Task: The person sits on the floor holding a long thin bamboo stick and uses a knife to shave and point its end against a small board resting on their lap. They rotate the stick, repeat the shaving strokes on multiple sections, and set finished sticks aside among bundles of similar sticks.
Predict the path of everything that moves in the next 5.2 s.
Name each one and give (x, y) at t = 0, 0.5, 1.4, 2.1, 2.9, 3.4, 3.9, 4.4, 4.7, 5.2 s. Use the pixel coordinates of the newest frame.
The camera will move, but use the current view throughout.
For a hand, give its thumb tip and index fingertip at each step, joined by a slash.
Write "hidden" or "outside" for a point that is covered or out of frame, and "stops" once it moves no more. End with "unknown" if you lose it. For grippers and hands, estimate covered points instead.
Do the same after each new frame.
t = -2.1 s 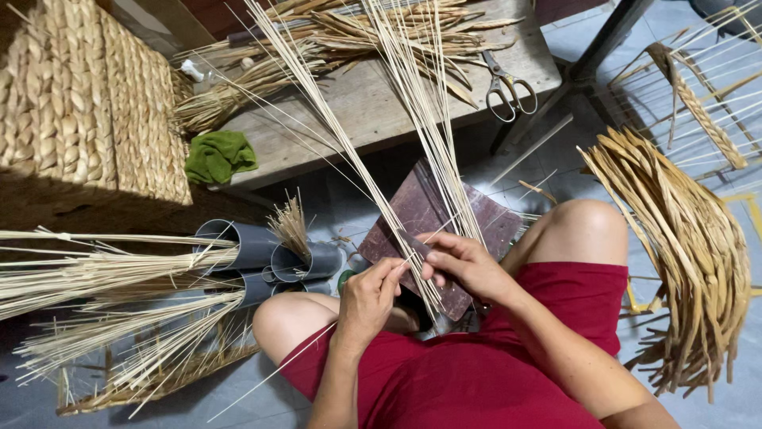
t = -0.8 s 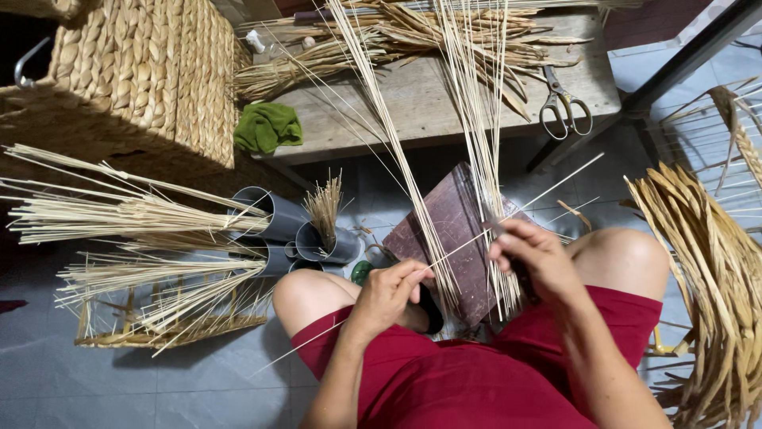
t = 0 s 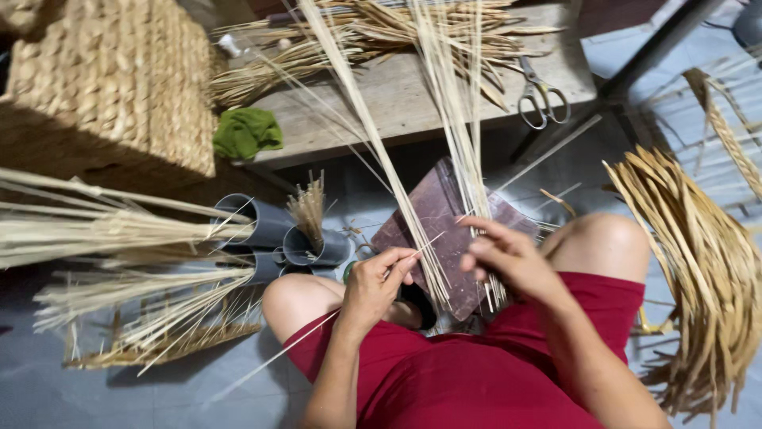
small knife with black handle: (482, 244) (510, 229) (493, 230) (556, 215) (486, 239) (544, 211) (449, 261) (516, 227) (449, 260) (462, 248)
long thin bamboo stick: (414, 251) (401, 260) (452, 233) (468, 228) (481, 218) (509, 202) (494, 196) (474, 205) (485, 205) (489, 188)
left hand: (410, 260)/(416, 252) (389, 269)/(396, 266) (404, 269)/(410, 262) (383, 272)/(391, 267) (415, 265)/(421, 261) (399, 269)/(405, 267) (418, 257)/(423, 251) (411, 262)/(417, 258) (422, 258)/(426, 254) (407, 260)/(413, 256)
right hand: (476, 247)/(463, 222) (507, 216)/(498, 195) (492, 225)/(479, 209) (557, 200)/(552, 181) (489, 232)/(476, 217) (542, 199)/(533, 183) (450, 257)/(435, 237) (519, 211)/(508, 186) (450, 257)/(434, 240) (453, 243)/(439, 226)

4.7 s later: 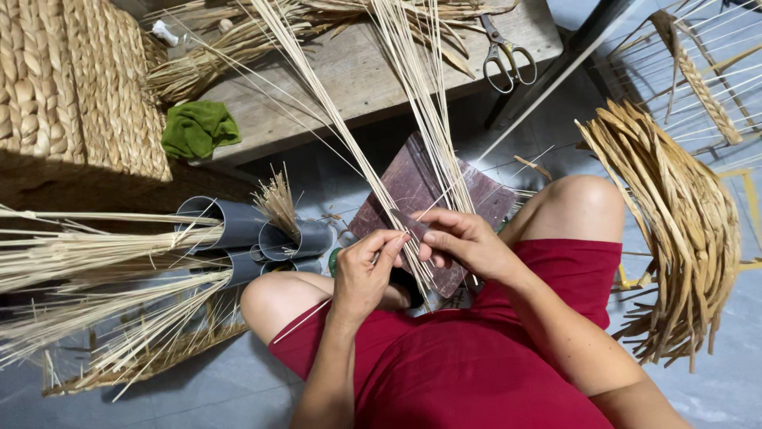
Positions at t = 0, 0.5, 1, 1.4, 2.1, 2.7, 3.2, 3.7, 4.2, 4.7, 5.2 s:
small knife with black handle: (429, 238) (440, 224) (466, 191) (448, 193) (445, 226) (487, 199) (444, 235) (507, 188) (466, 218) (481, 200) (462, 209)
long thin bamboo stick: (458, 179) (461, 160) (455, 174) (459, 159) (469, 161) (484, 160) (481, 161) (516, 147) (501, 146) (499, 146) (508, 144)
left hand: (400, 240)/(404, 235) (386, 244)/(391, 239) (378, 245)/(383, 239) (370, 248)/(376, 240) (386, 251)/(392, 244) (395, 247)/(402, 241) (397, 248)/(403, 241) (389, 253)/(394, 248) (384, 252)/(390, 246) (393, 250)/(397, 245) (392, 246)/(398, 238)
right hand: (429, 236)/(411, 220) (431, 221)/(415, 205) (465, 184)/(454, 167) (447, 196)/(433, 177) (437, 219)/(423, 202) (480, 190)/(467, 170) (438, 230)/(422, 213) (503, 179)/(490, 160) (454, 211)/(439, 193) (478, 190)/(465, 173) (460, 209)/(445, 189)

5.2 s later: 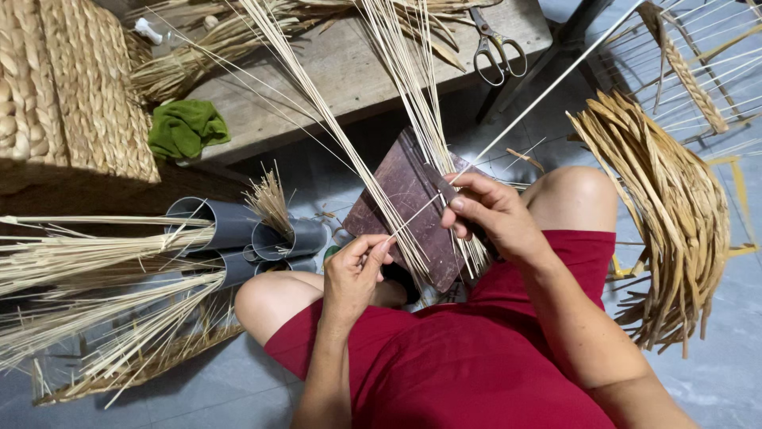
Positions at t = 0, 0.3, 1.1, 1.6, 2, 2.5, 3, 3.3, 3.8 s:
small knife with black handle: (456, 203) (425, 235) (489, 186) (475, 196) (514, 179) (472, 198) (462, 203) stops
long thin bamboo stick: (500, 137) (486, 132) (506, 136) (494, 129) (330, 150) (324, 129) hidden hidden hidden
slim bundle of bamboo sticks: (330, 122) (330, 122) (330, 122) (330, 122) (330, 122) (330, 122) (330, 122) (322, 110) (334, 104)
left hand: (386, 242)/(392, 234) (389, 242)/(393, 238) (367, 252)/(371, 249) (388, 250)/(397, 245) (347, 243)/(352, 227) (377, 218)/(378, 206) (367, 163)/(325, 160) (362, 141)/(327, 134) (353, 118)/(344, 104)
right hand: (454, 203)/(439, 184) (424, 228)/(409, 213) (486, 176)/(473, 154) (460, 186)/(450, 169) (504, 155)/(495, 135) (455, 179)/(443, 167) (445, 184)/(435, 175) (442, 183)/(431, 176) (440, 185)/(429, 176)

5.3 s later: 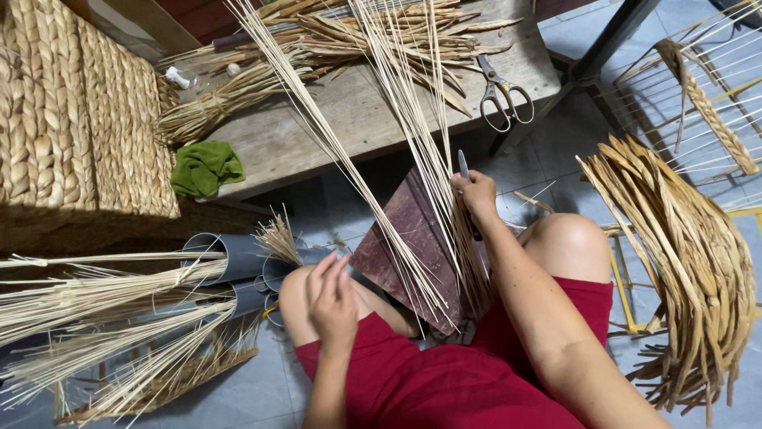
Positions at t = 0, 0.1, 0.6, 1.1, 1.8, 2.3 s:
small knife with black handle: (469, 193) (470, 192) (482, 183) (506, 177) (485, 229) (452, 243)
long thin bamboo stick: (445, 137) (448, 138) (468, 129) (502, 147) (467, 166) (464, 190)
left hand: (347, 268)/(346, 253) (327, 295)/(324, 282) (316, 326)/(308, 326) (387, 277)/(388, 261) (431, 244)/(439, 231) (369, 302)/(376, 289)
right hand: (442, 159)/(443, 164) (446, 158)/(449, 164) (457, 147)/(458, 156) (491, 141)/(486, 140) (474, 198)/(450, 183) (450, 237)/(434, 214)

